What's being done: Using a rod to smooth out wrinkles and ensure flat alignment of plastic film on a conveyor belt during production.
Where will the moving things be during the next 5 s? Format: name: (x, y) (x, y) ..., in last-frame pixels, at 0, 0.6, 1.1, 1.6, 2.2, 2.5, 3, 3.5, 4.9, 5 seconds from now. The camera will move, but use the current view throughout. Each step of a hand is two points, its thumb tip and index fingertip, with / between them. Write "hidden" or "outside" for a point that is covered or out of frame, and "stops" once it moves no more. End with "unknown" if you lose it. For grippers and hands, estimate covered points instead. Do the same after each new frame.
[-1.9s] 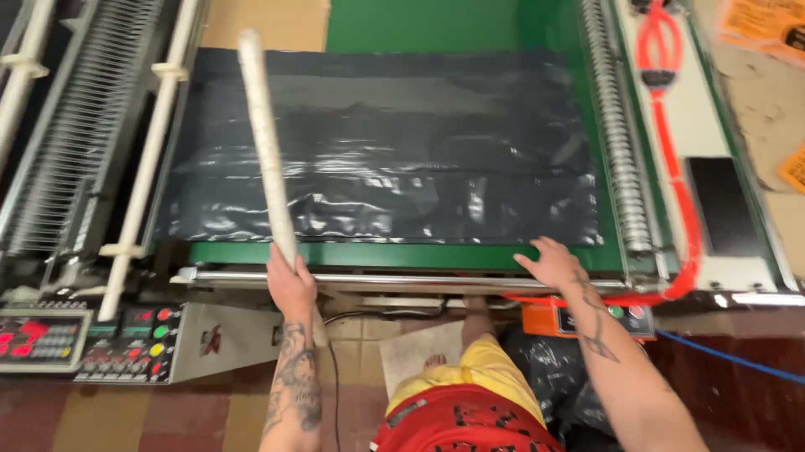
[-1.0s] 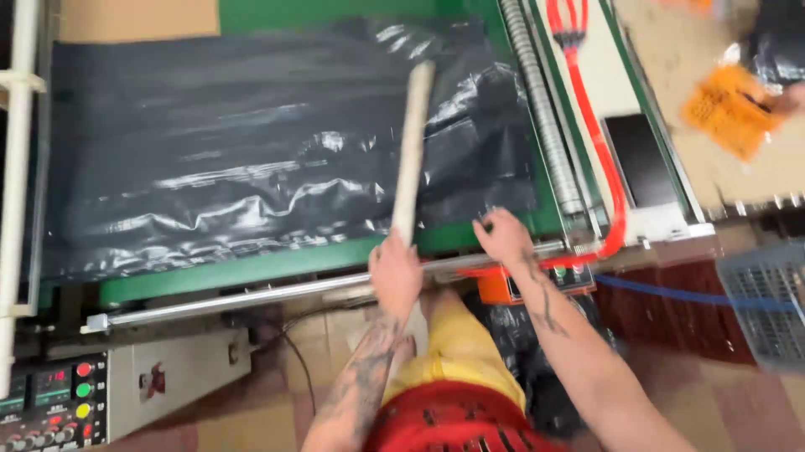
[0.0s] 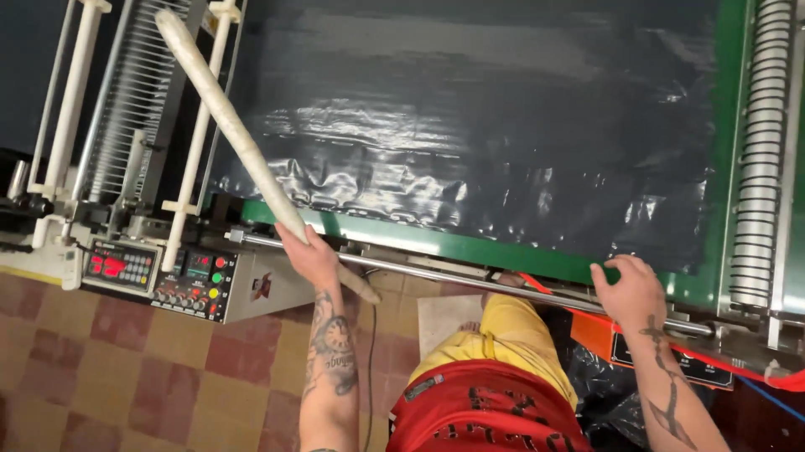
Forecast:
long white rod: (258, 169) (428, 176) (558, 199) (557, 143) (339, 173) (572, 206) (414, 162) (277, 206) (390, 178) (318, 196)
black plastic film sheet: hidden (350, 100) (424, 110) (429, 117) (499, 146) hidden hidden hidden hidden hidden
black plastic film sheet: hidden hidden hidden hidden (286, 106) (371, 118) (417, 168) stops
left hand: (306, 228)/(277, 226) (431, 245)/(409, 223) (527, 270)/(517, 239) (534, 206)/(520, 170) (366, 229)/(339, 214) (555, 268)/(543, 233) (418, 248)/(397, 224) (309, 223)/(277, 223) (394, 246)/(375, 226) (339, 235)/(315, 223)
right hand: (596, 268)/(606, 268) (592, 270)/(601, 273) (588, 276)/(598, 280) (567, 241)/(597, 223) (576, 277)/(585, 276) (572, 280)/(581, 284) (579, 266)/(594, 251) (589, 255)/(607, 264) (565, 281)/(580, 291) (573, 277)/(586, 285)

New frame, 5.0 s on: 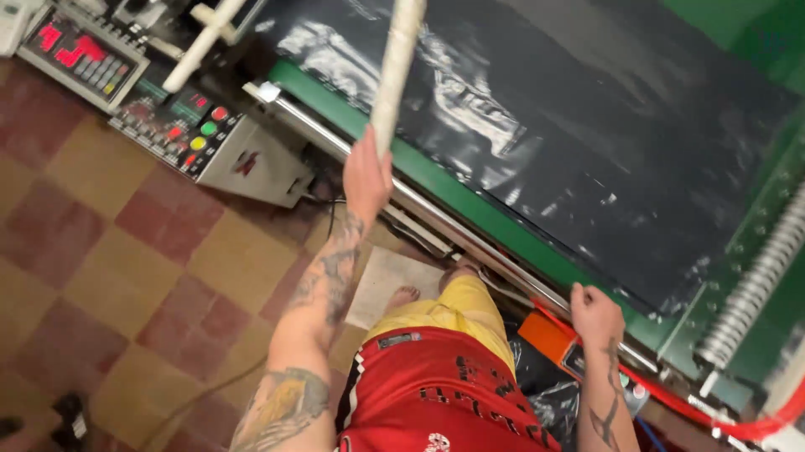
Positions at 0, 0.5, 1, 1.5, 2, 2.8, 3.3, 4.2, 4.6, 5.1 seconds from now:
long white rod: (389, 100) (350, 88) (350, 88) (352, 90) (354, 93) (366, 88) (597, 223) (506, 136) (363, 71) (338, 46)
black plastic film sheet: hidden hidden hidden hidden hidden outside (544, 100) (529, 104) stops
left hand: (389, 152)/(371, 127) (365, 126)/(337, 103) (365, 128)/(339, 105) (366, 129)/(340, 105) (366, 132)/(341, 107) (369, 136)/(350, 109) (546, 273)/(558, 241) (426, 200)/(431, 167) (366, 133)/(346, 107) (355, 132)/(330, 110)
right hand: (574, 287)/(575, 299) (576, 284)/(582, 313) (584, 282)/(581, 309) (584, 284)/(583, 315) (583, 285)/(582, 314) (567, 288)/(570, 307) (566, 281)/(565, 299) (557, 275)/(591, 259) (552, 268)/(585, 255) (541, 270)/(576, 254)

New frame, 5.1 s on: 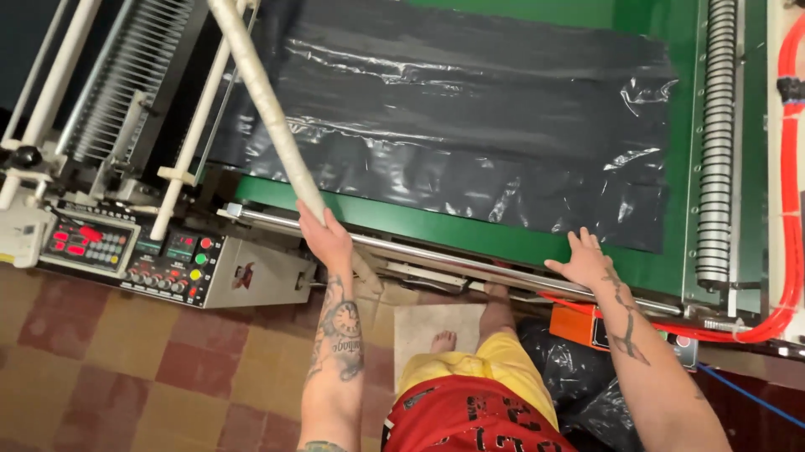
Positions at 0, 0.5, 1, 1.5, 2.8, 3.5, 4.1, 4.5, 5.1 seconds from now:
long white rod: (287, 151) (491, 179) (558, 203) hidden (526, 189) (273, 169) (542, 224) (517, 182) (303, 138)
black plastic film sheet: hidden (448, 119) (462, 135) (462, 135) hidden hidden hidden hidden hidden
black plastic film sheet: hidden hidden hidden hidden (427, 116) (454, 116) hidden hidden hidden
black plastic film sheet: hidden hidden hidden hidden hidden (294, 49) (446, 115) (449, 121) (449, 121)
left hand: (327, 210)/(300, 202) (478, 245)/(465, 220) (520, 259)/(508, 239) unknown
right hand: (544, 260)/(570, 232) (544, 257)/(564, 232) (565, 242)/(569, 247) (542, 247)/(559, 233) (560, 241)/(566, 238) (552, 252)/(568, 236) (552, 246)/(561, 237) stops

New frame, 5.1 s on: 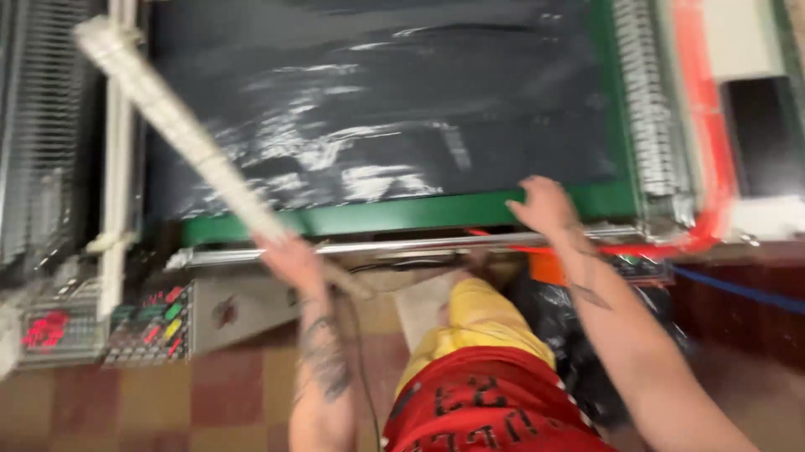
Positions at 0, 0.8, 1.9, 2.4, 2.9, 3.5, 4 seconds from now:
long white rod: (220, 176) (477, 163) (221, 210) (485, 183) (414, 161) (225, 223) (444, 160)
black plastic film sheet: hidden (370, 107) (426, 89) hidden hidden hidden hidden
black plastic film sheet: hidden hidden (206, 101) (391, 96) (459, 126) (459, 126) hidden
left hand: (287, 240)/(257, 238) (463, 226)/(452, 198) (259, 236)/(228, 234) (485, 226)/(471, 201) (421, 220)/(400, 199) (274, 242)/(242, 245) (449, 220)/(432, 199)
right hand: (508, 202)/(517, 185) (500, 203)/(507, 188) (497, 233)/(515, 239) (501, 228)/(512, 234) (574, 156)/(554, 164) (520, 234)/(533, 246) (519, 232)/(528, 241)

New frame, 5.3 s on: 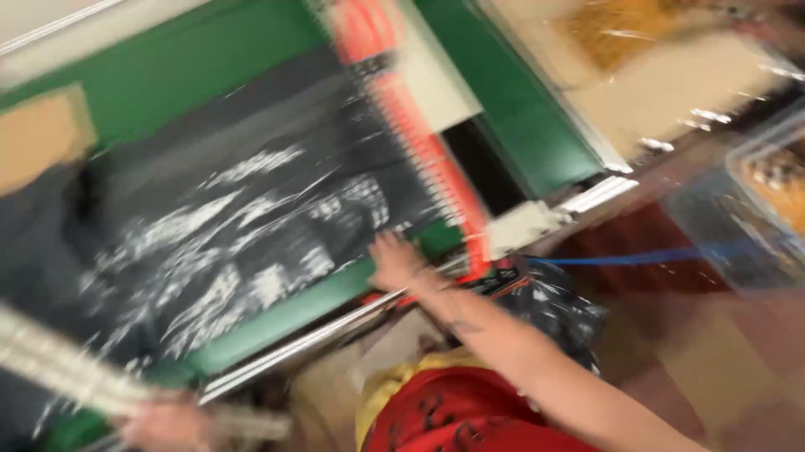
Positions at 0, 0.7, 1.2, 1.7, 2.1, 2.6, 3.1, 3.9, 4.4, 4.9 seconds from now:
long white rod: (94, 383) (347, 222) (224, 278) (95, 401) (278, 249) (324, 240) (152, 380) (387, 239) (379, 255) (46, 402)
black plastic film sheet: (44, 276) (171, 246) (195, 261) (195, 261) hidden hidden hidden hidden hidden hidden
black plastic film sheet: hidden hidden hidden (27, 349) (143, 249) (190, 265) (190, 265) hidden hidden hidden
left hand: (156, 411)/(130, 419) (346, 301)/(327, 281) (254, 340)/(227, 335) (145, 399)/(118, 415) (314, 300)/(286, 293) (343, 320)/(322, 302) outside outside outside (178, 409)/(151, 420)
right hand: (366, 283)/(366, 254) (369, 266)/(374, 240) (362, 256)/(375, 230) (377, 272)/(397, 274) (372, 279)/(389, 278) (385, 333)/(379, 325) (254, 442)/(245, 413) (380, 251)/(395, 235) (371, 269)/(390, 249) (350, 319)/(350, 296)

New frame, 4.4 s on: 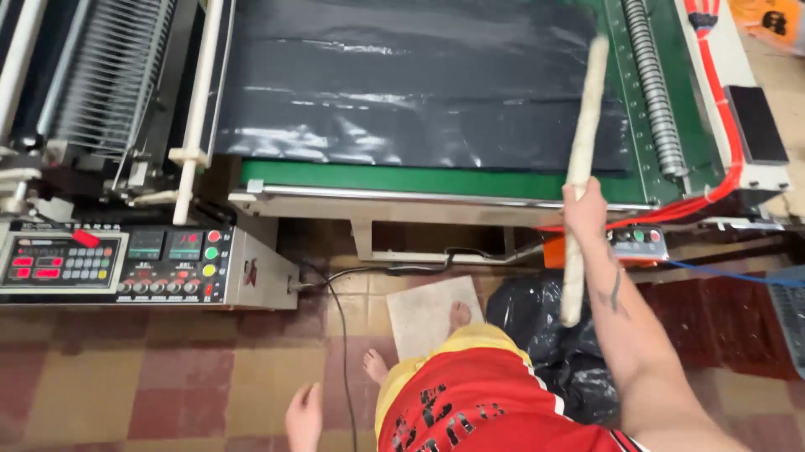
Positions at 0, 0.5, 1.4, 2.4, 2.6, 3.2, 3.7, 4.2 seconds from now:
long white rod: (580, 176) (306, 122) (402, 115) (367, 93) (318, 106) (345, 143) (564, 137) (403, 115)
black plastic film sheet: hidden hidden hidden hidden hidden (329, 38) (439, 51) (421, 75)
left hand: (322, 378)/(313, 378) (375, 195)/(350, 191) (383, 179)/(365, 173) (377, 170)/(356, 167) (361, 165)/(335, 160) (361, 161)/(335, 154) (547, 181)/(535, 156) (397, 175)/(381, 157)
right hand: (569, 183)/(587, 178) (534, 210)/(537, 195) (549, 196)/(564, 208) (632, 158)/(657, 136) (604, 168)/(611, 160) (549, 195)/(565, 204) (555, 201)/(555, 195) (546, 186)/(552, 168)

